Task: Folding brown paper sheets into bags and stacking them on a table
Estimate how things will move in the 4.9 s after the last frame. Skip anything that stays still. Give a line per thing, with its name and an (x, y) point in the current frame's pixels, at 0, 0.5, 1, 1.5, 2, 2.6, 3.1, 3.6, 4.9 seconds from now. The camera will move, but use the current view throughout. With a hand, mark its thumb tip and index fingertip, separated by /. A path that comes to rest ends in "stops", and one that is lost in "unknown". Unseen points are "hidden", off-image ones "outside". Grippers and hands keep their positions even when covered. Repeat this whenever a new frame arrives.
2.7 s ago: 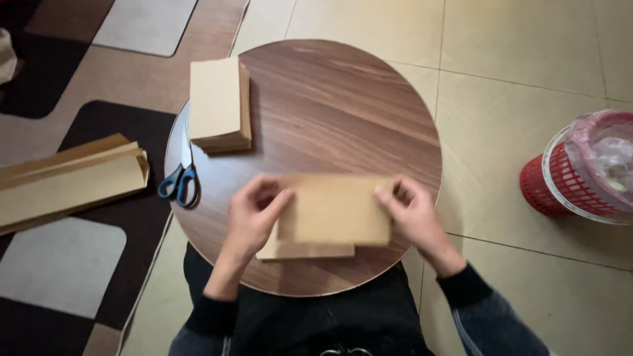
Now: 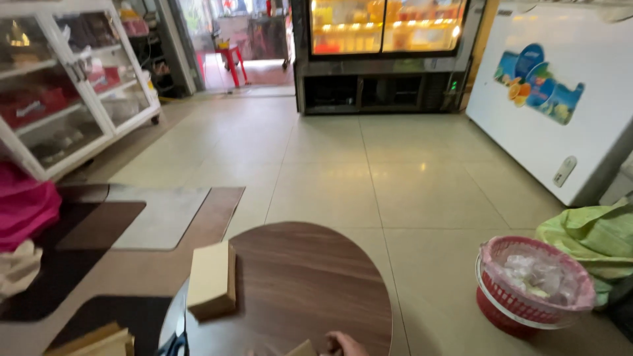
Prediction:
thin stack of brown paper bags: (302, 350) outside (283, 355) (284, 353) outside (197, 295) (197, 258) (199, 260) hidden
thick stack of brown paper bags: (211, 279) (211, 279) (211, 279) (211, 279) (211, 279) (211, 279) (211, 279) (211, 279) (196, 272)
right hand: (320, 345)/(327, 327) outside/(318, 326) (314, 349)/(308, 335) (327, 354)/(321, 332) outside/(303, 355) (209, 295)/(217, 285) (214, 259)/(226, 252) (219, 255)/(238, 251) (199, 251)/(221, 256)

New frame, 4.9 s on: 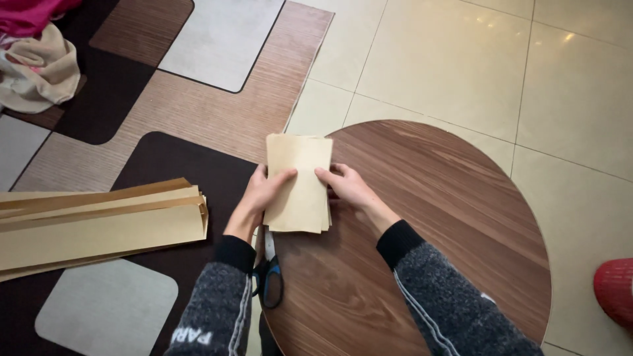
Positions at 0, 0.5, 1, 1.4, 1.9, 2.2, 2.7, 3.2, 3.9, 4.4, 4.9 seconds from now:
thick stack of brown paper bags: (298, 184) (369, 204) (430, 307) (436, 307) (433, 297) (428, 291) (441, 318) (441, 334) (434, 339) (444, 321) (431, 310)
left hand: (301, 170)/(283, 170) (368, 196)/(342, 172) (418, 345)/(404, 287) (423, 344)/(402, 283) (418, 332)/(407, 284) (412, 325)/(400, 278) outside/(416, 287) outside/(440, 315) (441, 352)/(421, 294) outside/(406, 304) (430, 355)/(408, 302)
right hand: (312, 167)/(330, 166) (372, 192)/(376, 188) (413, 325)/(432, 293) (430, 337)/(428, 317) (424, 320)/(425, 308) (423, 315)/(422, 294) (451, 326)/(440, 308) (515, 338)/(520, 288) (486, 298)/(464, 265) outside/(453, 310) (422, 339)/(438, 300)

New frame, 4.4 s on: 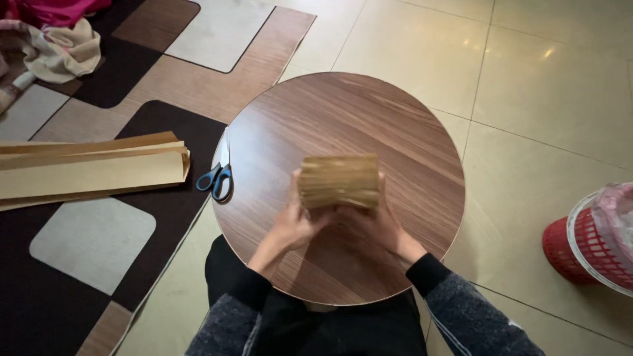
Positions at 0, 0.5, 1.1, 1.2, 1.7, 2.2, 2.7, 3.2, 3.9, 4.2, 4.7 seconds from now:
thick stack of brown paper bags: (339, 182) (342, 195) (344, 191) (345, 208) (351, 213) (362, 239) (381, 233) (402, 182) hidden hidden hidden
left hand: (339, 215)/(311, 170) (336, 224)/(320, 180) (339, 184)/(318, 165) (341, 200)/(319, 183) (251, 254)/(283, 224) (278, 290)/(316, 243) (313, 273)/(315, 238) (295, 212)/(328, 194) unknown
right hand: (326, 206)/(348, 176) (337, 222)/(352, 191) (341, 182)/(353, 183) (339, 194)/(347, 200) (369, 205)/(353, 201) (395, 233)/(365, 221) (413, 228)/(377, 219) (450, 173)/(403, 174) unknown

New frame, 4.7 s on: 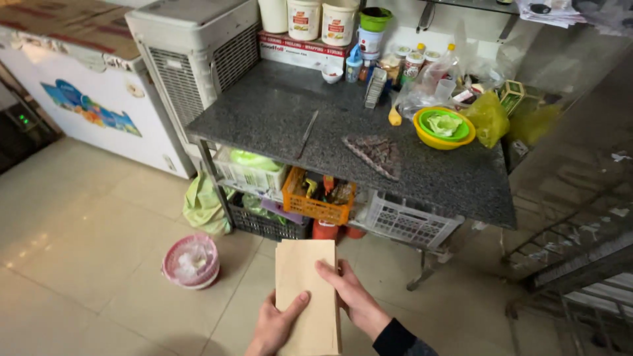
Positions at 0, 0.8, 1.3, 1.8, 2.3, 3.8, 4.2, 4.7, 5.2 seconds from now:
thick stack of brown paper bags: (308, 297) (180, 206) (118, 168) (10, 145) outside outside outside hidden hidden
left hand: (306, 295)/(300, 288) (166, 197)/(171, 201) (118, 171)/(113, 180) outside outside outside outside unknown
right hand: (316, 263)/(319, 264) (188, 170)/(193, 174) (119, 143)/(123, 155) (7, 132)/(26, 147) outside outside outside unknown

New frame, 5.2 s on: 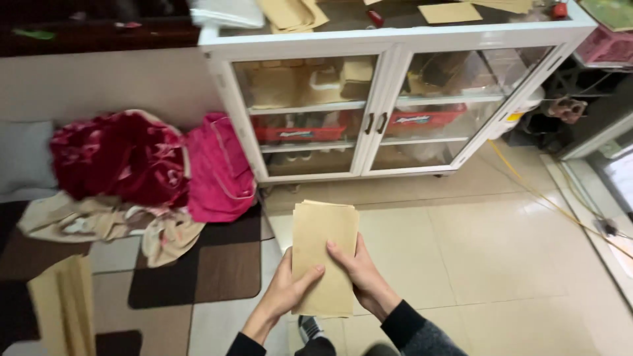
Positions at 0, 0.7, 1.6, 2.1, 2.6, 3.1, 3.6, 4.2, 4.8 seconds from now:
thick stack of brown paper bags: (323, 258) (436, 100) (337, 153) (282, 267) (326, 194) (418, 132) (427, 126) (438, 135) (394, 148)
white-framed glass cabinet door: (305, 117) (305, 117) (305, 117) (305, 117) (305, 117) (305, 117) (307, 118) (304, 124) (234, 196)
left hand: (322, 269)/(312, 250) (363, 111)/(363, 112) (327, 148)/(311, 152) (282, 261)/(251, 269) (332, 187)/(297, 185) (377, 122)/(374, 123) (378, 109)/(370, 119) (382, 127)/(372, 134) (286, 258)/(279, 264)
right hand: (332, 244)/(335, 233) (440, 86)/(432, 96) (331, 128)/(324, 139) (270, 241)/(265, 242) (322, 175)/(319, 190) (421, 115)/(413, 126) (430, 111)/(424, 121) (444, 121)/(436, 129) (400, 131)/(390, 145)

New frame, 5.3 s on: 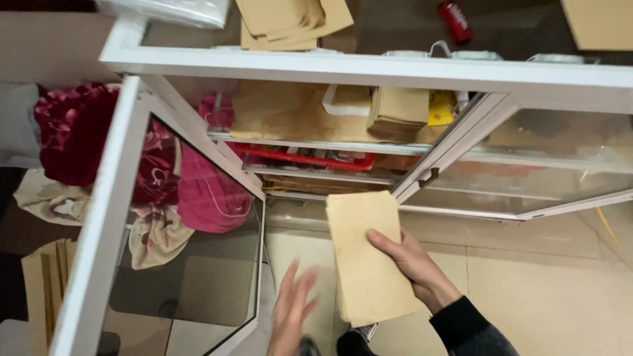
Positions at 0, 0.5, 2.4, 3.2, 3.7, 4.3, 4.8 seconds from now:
thick stack of brown paper bags: (370, 257) (341, 181) (353, 114) (353, 114) hidden hidden hidden
white-framed glass cabinet door: (178, 237) (178, 237) (163, 210) (315, 212) (313, 135) (337, 158) (259, 326)
left hand: (300, 284)/(297, 263) (342, 185)/(327, 175) (82, 234)/(77, 267) (404, 233)/(363, 174) (437, 119)/(435, 60) (452, 110)/(445, 74) outside
right hand: (370, 234)/(367, 230) (339, 156)/(354, 156) (354, 226)/(362, 200) outside (486, 120)/(529, 65) (458, 95)/(474, 78) (239, 345)/outside

